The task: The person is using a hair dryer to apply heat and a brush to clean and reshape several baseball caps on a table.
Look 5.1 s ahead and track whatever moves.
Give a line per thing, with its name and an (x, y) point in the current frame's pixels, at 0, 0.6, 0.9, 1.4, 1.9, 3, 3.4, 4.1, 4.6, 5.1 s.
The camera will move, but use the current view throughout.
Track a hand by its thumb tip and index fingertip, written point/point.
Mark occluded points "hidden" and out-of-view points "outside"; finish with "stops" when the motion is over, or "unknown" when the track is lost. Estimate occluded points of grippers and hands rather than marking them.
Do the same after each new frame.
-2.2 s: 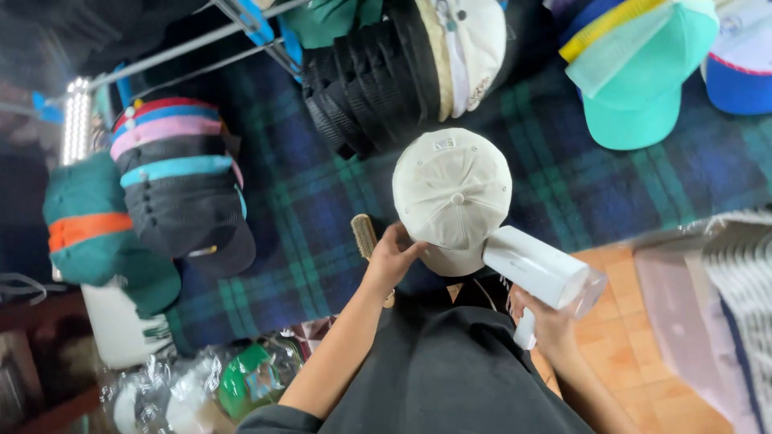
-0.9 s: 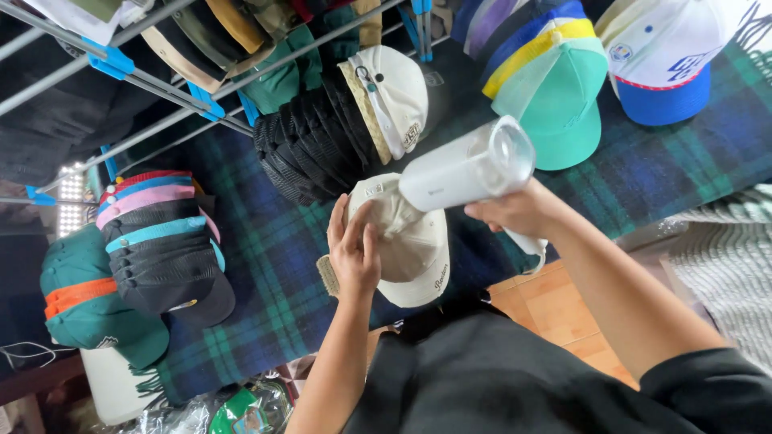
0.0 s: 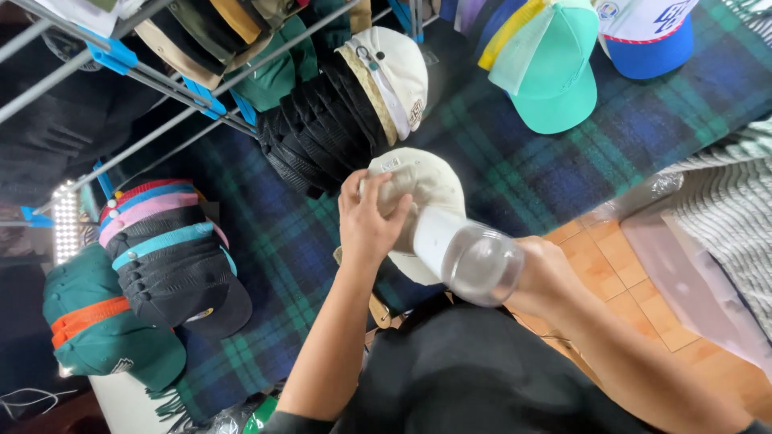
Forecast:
cream baseball cap with script logo: (416, 207) (428, 214) (428, 214) (429, 217) (430, 214) (428, 205) (422, 208) (427, 207) (427, 204) (394, 223)
white handheld dryer: (468, 256) (428, 303) (443, 313) (466, 306) (500, 267) (530, 170) (496, 149) stops
wooden brush: (372, 301) (372, 301) (372, 301) (372, 301) (372, 301) (372, 301) (372, 301) (372, 301) (372, 301) (329, 283)
left hand: (410, 198)/(387, 177) (435, 186)/(439, 166) (436, 194)/(438, 162) (434, 194)/(437, 161) (435, 193)/(438, 161) (390, 178)/(377, 157) (376, 240)/(368, 228) (432, 256)/(430, 250) (426, 256)/(425, 261) (365, 292)/(344, 285)
right hand: (488, 282)/(497, 263) (450, 315)/(449, 296) (449, 322)/(454, 307) (447, 321)/(448, 309) (473, 278)/(467, 298) (518, 198)/(523, 193) (482, 175)/(496, 178) (447, 183)/(440, 141) (451, 173)/(439, 135) (389, 196)/(379, 164)

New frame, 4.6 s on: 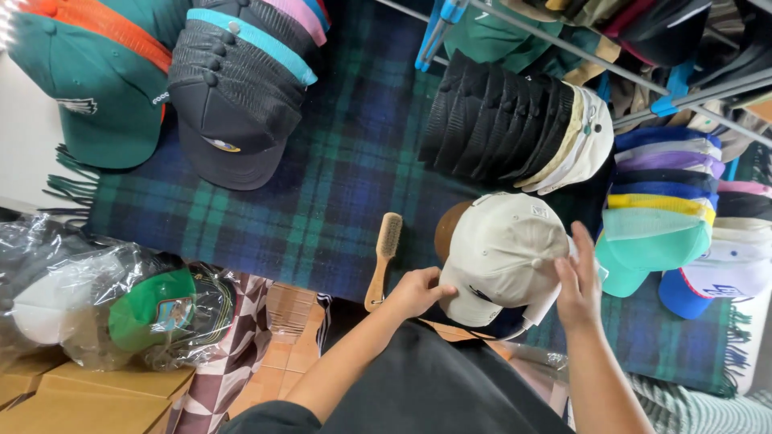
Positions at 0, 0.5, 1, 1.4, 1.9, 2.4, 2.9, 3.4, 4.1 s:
cream baseball cap with script logo: (504, 257) (488, 252) (506, 260) (501, 261) (489, 255) (480, 249) (480, 254) (468, 237) (462, 241)
wooden brush: (384, 256) (377, 240) (477, 215) (471, 219) (535, 258) (546, 185) (585, 213) (547, 267) (499, 334)
left hand: (456, 288)/(444, 289) (370, 265)/(363, 245) (451, 243)/(466, 211) (451, 247)/(458, 212) (490, 268)/(500, 270) (524, 197)/(534, 179) (560, 213)/(550, 215) (529, 266)/(521, 261) (466, 343)/(485, 337)
right hand: (560, 260)/(576, 226) (510, 233)/(528, 203) (522, 279)/(569, 267) (468, 299)/(524, 284) (471, 299)/(515, 278) (473, 305)/(502, 279) (476, 308)/(492, 283) (470, 305)/(474, 293) (503, 292)/(480, 280)

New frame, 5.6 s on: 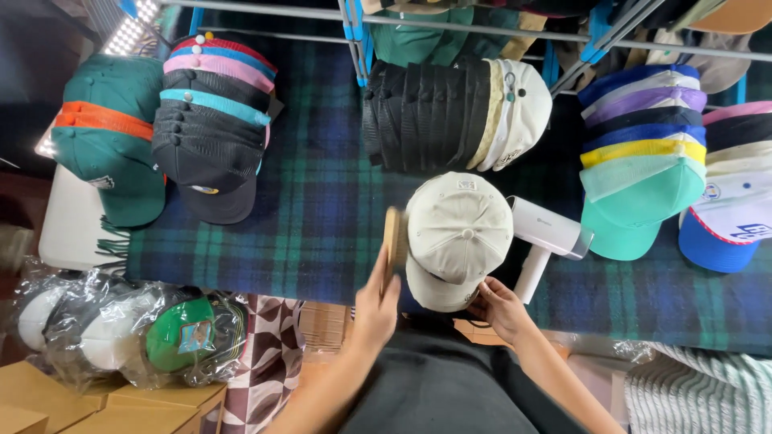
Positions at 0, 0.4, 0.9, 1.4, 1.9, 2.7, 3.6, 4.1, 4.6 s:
cream baseball cap with script logo: (456, 239) (451, 240) (454, 239) (454, 239) (456, 238) (484, 324) (446, 273) (453, 266) (450, 267)
wooden brush: (392, 245) (370, 251) (365, 220) (361, 241) stops
left hand: (395, 281)/(386, 247) (366, 273)/(372, 272) (389, 236)/(383, 216) (402, 243)/(400, 213) (406, 249)/(396, 209) (416, 319)/(415, 310) (397, 238)/(395, 235) (455, 260)/(400, 232) (421, 236)/(395, 224)
right hand: (481, 283)/(476, 281) (486, 275)/(484, 272) (508, 248)/(511, 225) (505, 248)/(511, 223) (509, 251)/(518, 220) (553, 311)/(539, 303) (508, 248)/(510, 240) (516, 250)/(505, 237) (517, 224)/(506, 222)

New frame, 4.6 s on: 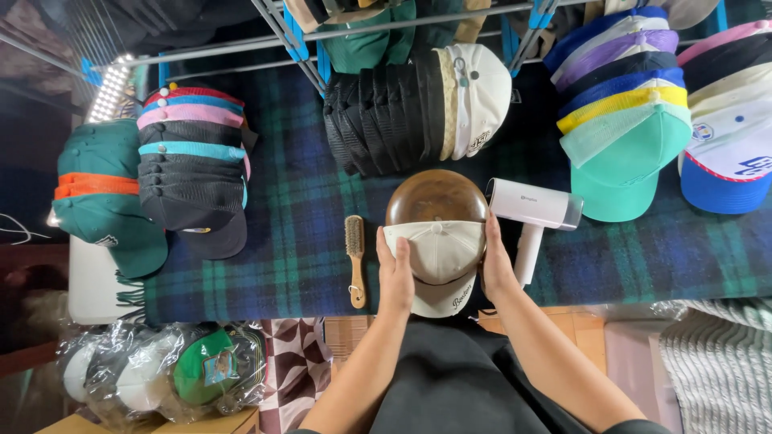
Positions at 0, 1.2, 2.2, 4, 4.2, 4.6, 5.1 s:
cream baseball cap with script logo: (438, 263) (442, 326) (654, 262) hidden hidden hidden hidden
black mesh cap with yellow logo: (197, 217) (197, 217) (197, 217) (197, 217) (197, 217) (178, 207) (151, 228)
left hand: (401, 238)/(380, 229) (385, 277)/(421, 268) (607, 249)/(600, 238) (413, 240)/(419, 220) (276, 249)/(281, 235) (234, 260)/(226, 256) (229, 261)/(225, 260)
right hand: (491, 209)/(489, 206) (514, 302)/(501, 272) (681, 278)/(678, 241) (544, 235)/(523, 209) (360, 220)/(351, 211) (209, 190)/(200, 169) (177, 248)/(184, 239)

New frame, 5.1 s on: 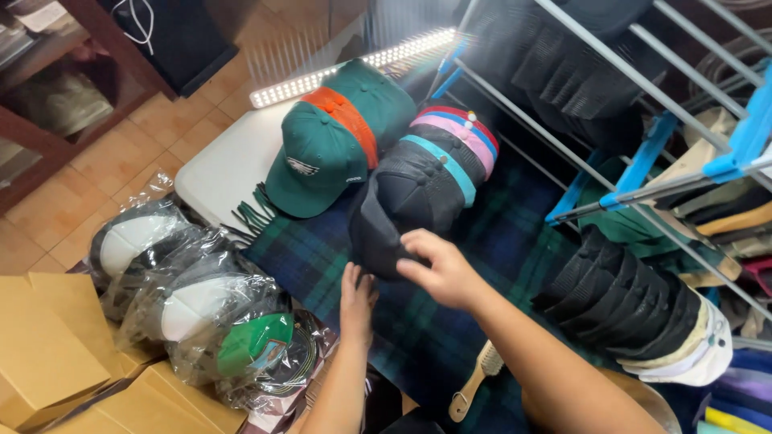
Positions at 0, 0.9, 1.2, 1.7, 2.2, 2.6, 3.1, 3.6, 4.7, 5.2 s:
wooden brush: (479, 376) (479, 376) (479, 376) (479, 376) (479, 376) (479, 376) (482, 354) (587, 387) (643, 378) outside
black mesh cap with yellow logo: (388, 225) (599, 433) outside (584, 426) outside outside outside outside outside (532, 391)
left hand: (365, 278)/(348, 265) (534, 422)/outside outside outside outside/(538, 415) outside/(529, 403) (469, 386)/(465, 345) (555, 394)/(563, 374) (626, 406)/(618, 369) outside
right hand: (394, 264)/(401, 258) (673, 424)/(667, 399) (642, 384)/(629, 372) (633, 375)/(617, 364) (643, 425)/(650, 393) (647, 424)/(656, 398) (633, 432)/(658, 414) outside/(660, 420) outside outside

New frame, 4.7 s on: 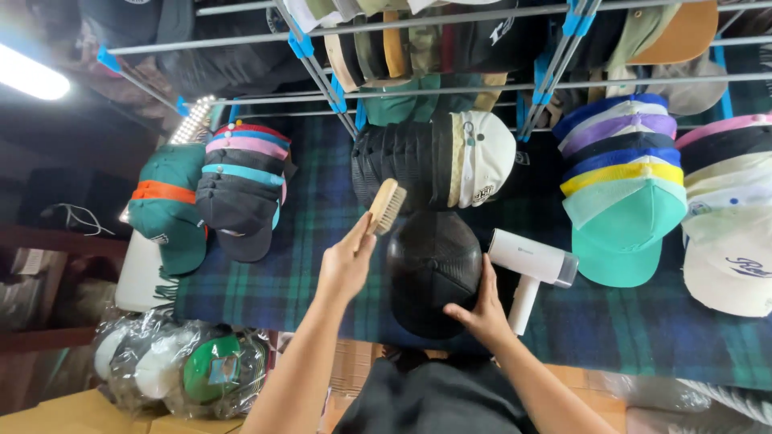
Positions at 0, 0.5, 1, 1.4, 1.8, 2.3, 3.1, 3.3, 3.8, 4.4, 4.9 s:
wooden brush: (382, 211) (466, 268) (451, 250) (439, 236) (426, 221) (368, 275) (414, 359) (395, 320) (491, 362) (391, 369) (397, 350)
black mesh cap with yellow logo: (434, 274) (422, 272) (422, 286) (425, 278) (433, 273) (448, 270) (430, 282) stops
left hand: (370, 239)/(369, 217) (449, 302)/(455, 281) (484, 246)/(473, 245) (440, 194)/(437, 196) (411, 253)/(415, 227) (370, 307)/(363, 281) (424, 385)/(410, 360) (410, 347)/(393, 327) (500, 394)/(490, 370) (406, 396)/(397, 381) (416, 368)/(395, 355)
right hand: (445, 308)/(487, 255) (441, 318)/(448, 311) (448, 312)/(452, 313) (449, 313)/(453, 315) (453, 313)/(459, 313) (502, 290)/(510, 264) (408, 231)/(402, 219) (407, 229)/(400, 216) (404, 231)/(397, 219) (410, 229)/(401, 217) (412, 226)/(401, 215)

